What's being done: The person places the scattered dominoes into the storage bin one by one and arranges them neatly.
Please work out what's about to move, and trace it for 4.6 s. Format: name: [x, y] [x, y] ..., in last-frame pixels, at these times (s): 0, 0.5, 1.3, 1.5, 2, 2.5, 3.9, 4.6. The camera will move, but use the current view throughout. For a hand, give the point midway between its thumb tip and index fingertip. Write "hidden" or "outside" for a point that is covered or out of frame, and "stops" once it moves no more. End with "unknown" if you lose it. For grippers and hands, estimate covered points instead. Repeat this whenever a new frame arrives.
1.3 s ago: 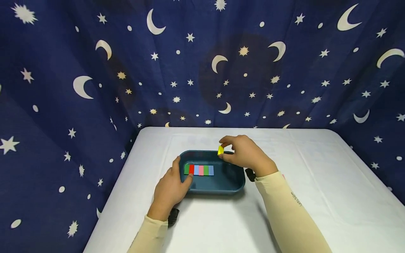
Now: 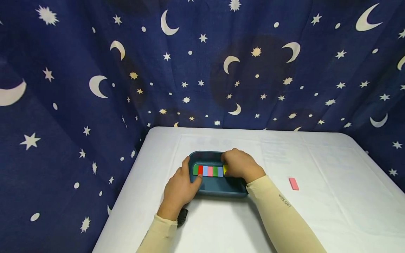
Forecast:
right hand: [232, 170] [231, 171] [230, 171] [231, 169] [270, 170] [302, 176] [307, 186] [306, 185]

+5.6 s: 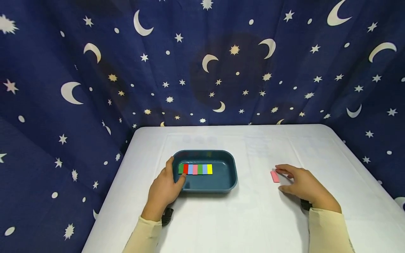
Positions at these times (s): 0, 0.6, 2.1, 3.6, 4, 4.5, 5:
pink domino: [275, 176] [275, 176] [274, 176] [215, 149] [200, 159] [208, 165] [213, 168]
right hand: [283, 177] [283, 177] [282, 176] [222, 149] [206, 159] [213, 164] [219, 165]

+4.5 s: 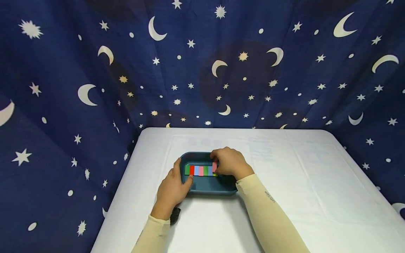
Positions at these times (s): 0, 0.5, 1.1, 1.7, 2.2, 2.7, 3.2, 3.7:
right hand: [220, 166] [225, 167] [227, 169] [228, 169] [229, 169] [227, 171] [225, 165] [234, 157]

